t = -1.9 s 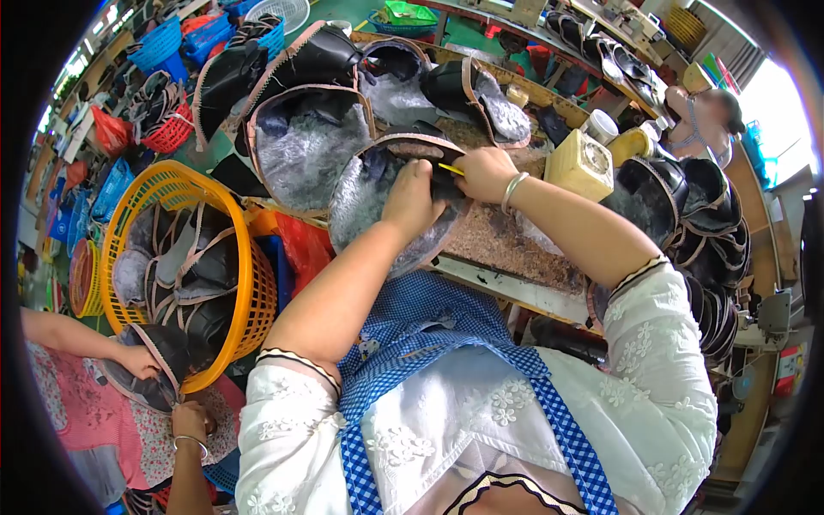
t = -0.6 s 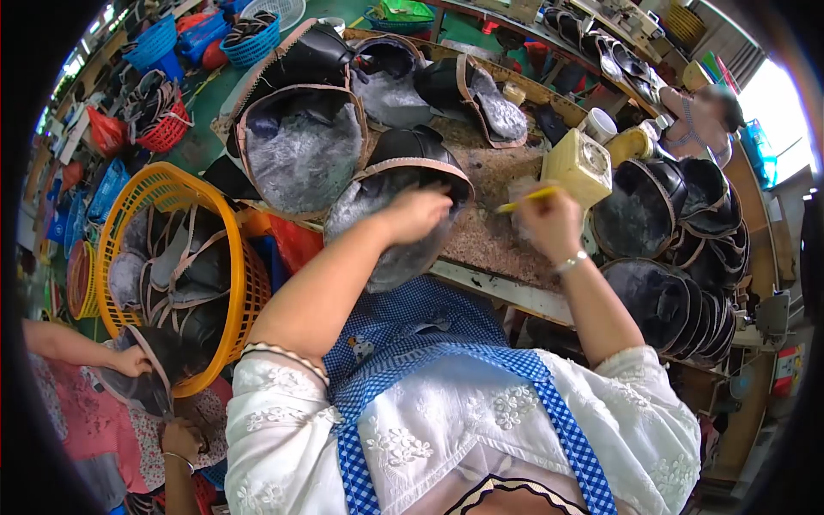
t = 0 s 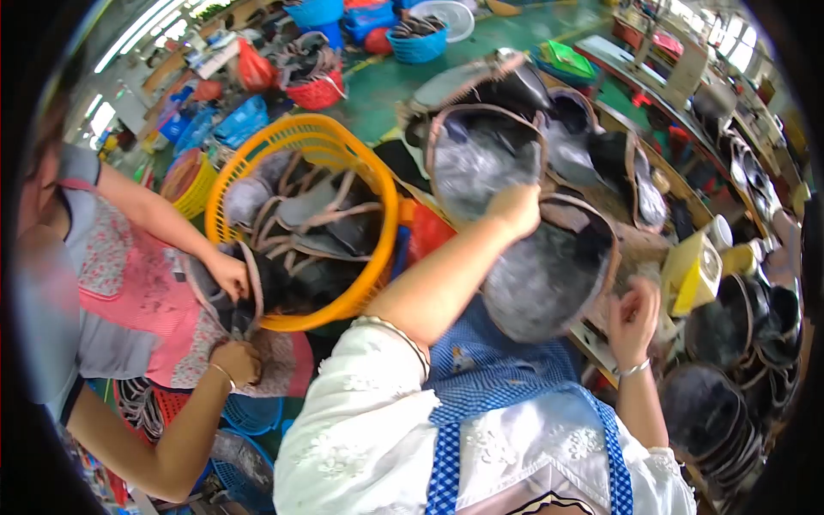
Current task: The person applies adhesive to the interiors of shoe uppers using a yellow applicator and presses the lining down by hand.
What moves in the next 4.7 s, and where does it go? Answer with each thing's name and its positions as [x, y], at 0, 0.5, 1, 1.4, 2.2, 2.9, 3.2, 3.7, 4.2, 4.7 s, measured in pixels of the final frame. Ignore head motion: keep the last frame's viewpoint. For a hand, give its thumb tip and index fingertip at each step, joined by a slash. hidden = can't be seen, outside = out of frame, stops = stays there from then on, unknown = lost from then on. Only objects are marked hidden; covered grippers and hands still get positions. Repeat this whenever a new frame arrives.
yellow glue applicator: [689, 286] [689, 286] [689, 286] [689, 286] [689, 286] [703, 287] [699, 332] [564, 271] [684, 311] [689, 292]
black fur-lined shoe upper: [551, 268] [572, 222] [553, 226] [558, 227] [557, 238] [564, 233] [554, 235] [557, 234] [556, 238] [549, 240]
left hand: [530, 203]/[534, 191] [530, 258]/[544, 229] [523, 252]/[519, 237] [535, 245]/[533, 237] [531, 263]/[529, 254] [541, 250]/[536, 239] [536, 230]/[529, 229] [539, 225]/[543, 213] [531, 262]/[532, 257] [519, 291]/[534, 262]
right hand: [615, 299]/[634, 281] [529, 279]/[538, 242] [542, 273]/[542, 244] [547, 268]/[553, 256] [557, 248]/[558, 241] [695, 295]/[705, 291] [699, 325]/[696, 326] [545, 265]/[552, 258] [677, 295]/[680, 294] [585, 260]/[606, 224]

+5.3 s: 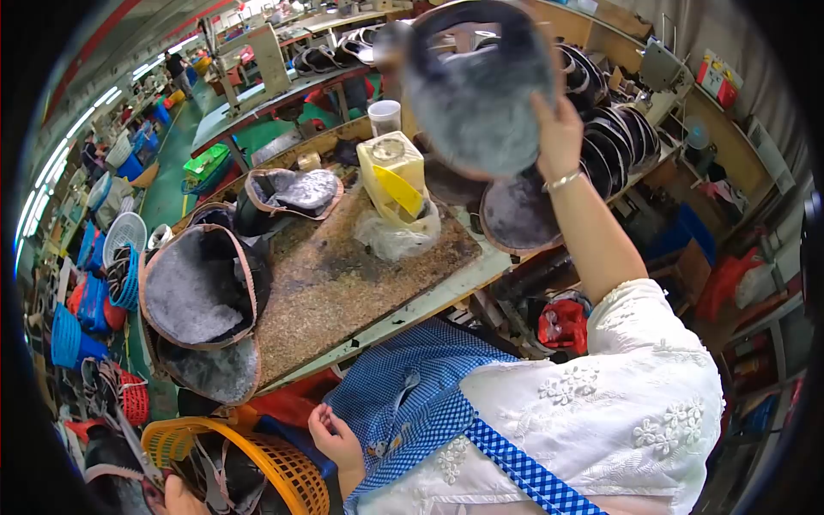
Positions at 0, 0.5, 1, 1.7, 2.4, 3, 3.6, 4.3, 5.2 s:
yellow glue applicator: [399, 191] [399, 191] [399, 191] [399, 191] [399, 191] [399, 191] [391, 184] [429, 206] [441, 181]
black fur-lined shoe upper: [479, 88] [638, 90] [619, 104] [612, 105] [607, 113] stops
black fur-lined shoe upper: [118, 470] [118, 470] [118, 470] [118, 470] [280, 325] [283, 328] [287, 317] [296, 324] [299, 331]
left hand: [332, 416]/[323, 407] [346, 402]/[339, 389] [355, 409]/[346, 397] [217, 300]/[198, 282] [347, 335]/[330, 321] [334, 345]/[328, 327] [330, 310]/[327, 303] [327, 279]/[323, 277] [306, 267]/[306, 246]
right hand: [534, 99]/[537, 95] [659, 86]/[665, 91] [628, 130]/[633, 139] [616, 95]/[636, 116] [339, 347]/[318, 339] [335, 290]/[323, 283] [385, 221]/[385, 201] [419, 217]/[414, 213] [430, 191]/[433, 187]

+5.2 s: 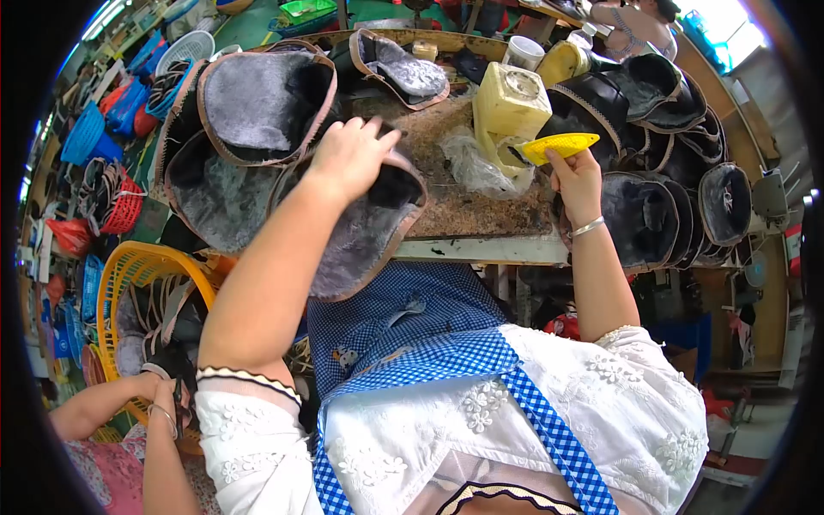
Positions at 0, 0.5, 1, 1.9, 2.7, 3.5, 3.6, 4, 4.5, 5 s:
yellow glue applicator: [556, 147] [530, 141] [532, 180] [386, 224] [517, 126] stops
black fur-lined shoe upper: [354, 219] [355, 157] [363, 166] [366, 163] [373, 183] [725, 210] [727, 205] [726, 200] stops
black fur-lined shoe upper: hidden hidden hidden [305, 61] [305, 61] [305, 61] [305, 61] [305, 61] [305, 61] [304, 15]
left hand: [385, 148]/[399, 126] [333, 202]/[334, 154] [362, 207]/[344, 202] [329, 197]/[328, 188] [363, 260]/[361, 224] [359, 290]/[352, 267] [360, 290]/[354, 267] [367, 280]/[360, 254] [285, 85]/[258, 52] [337, 34]/[298, 25]
right hand: [551, 150]/[555, 149] [530, 147]/[539, 135] [522, 188]/[517, 182] [379, 235]/[378, 213] [423, 156]/[430, 114] [720, 236]/[724, 245] [722, 232]/[724, 239] [716, 224]/[717, 239] [715, 122]/[708, 128] [725, 389]/[679, 366]

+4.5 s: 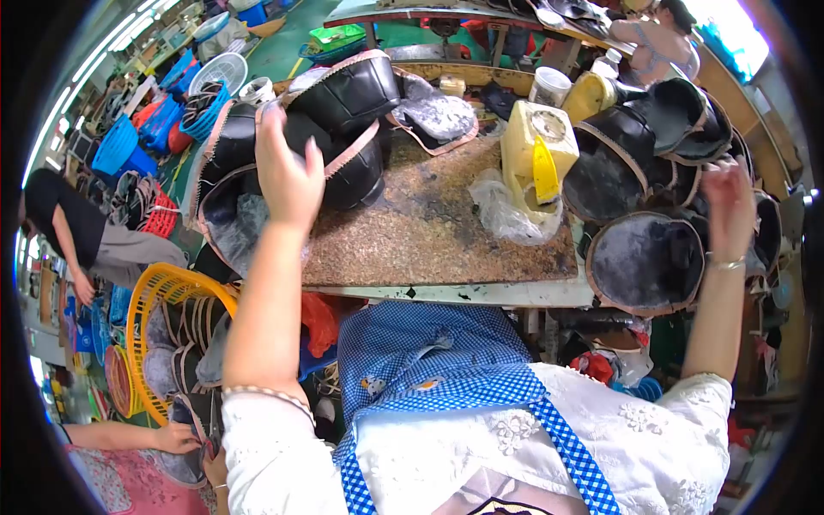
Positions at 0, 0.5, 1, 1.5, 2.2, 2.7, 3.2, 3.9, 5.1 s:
yellow glue applicator: [545, 171] [545, 171] [545, 171] [545, 171] [545, 171] [541, 164] [579, 175] [441, 253] [550, 170]
black fur-lined shoe upper: [335, 95] [326, 57] [316, 258] [350, 249] [350, 243] [339, 245] [346, 249] [346, 251] [352, 236]
left hand: [310, 139]/[280, 107] [359, 84]/[319, 75] [425, 240]/[401, 220] [375, 287]/[361, 268] [358, 294]/[367, 274] [371, 265]/[378, 246] [386, 221]/[384, 215] [387, 255]/[392, 245] [320, 303]/[268, 292]
right hand: [740, 161]/[734, 169] [673, 496]/[646, 462] [400, 336]/[400, 323] [403, 252]/[398, 240] [377, 240]/[372, 231] [509, 193]/[526, 176] [571, 179]/[577, 182] [444, 262]/[441, 251] [363, 300]/[351, 277]

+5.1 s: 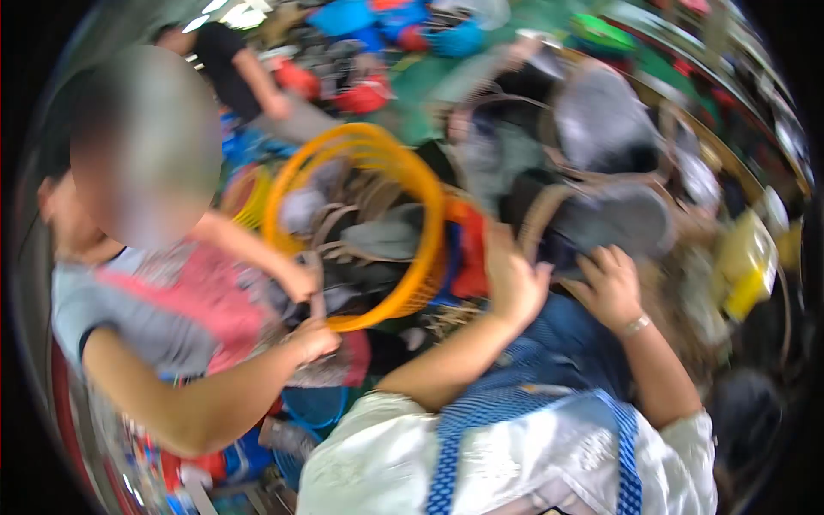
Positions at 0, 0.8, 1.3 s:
left hand: [544, 262]/[513, 221] [561, 241]/[554, 239] [588, 268]/[589, 253]
right hand: [577, 286]/[583, 260] [560, 255]/[562, 231] [703, 273]/[710, 276]

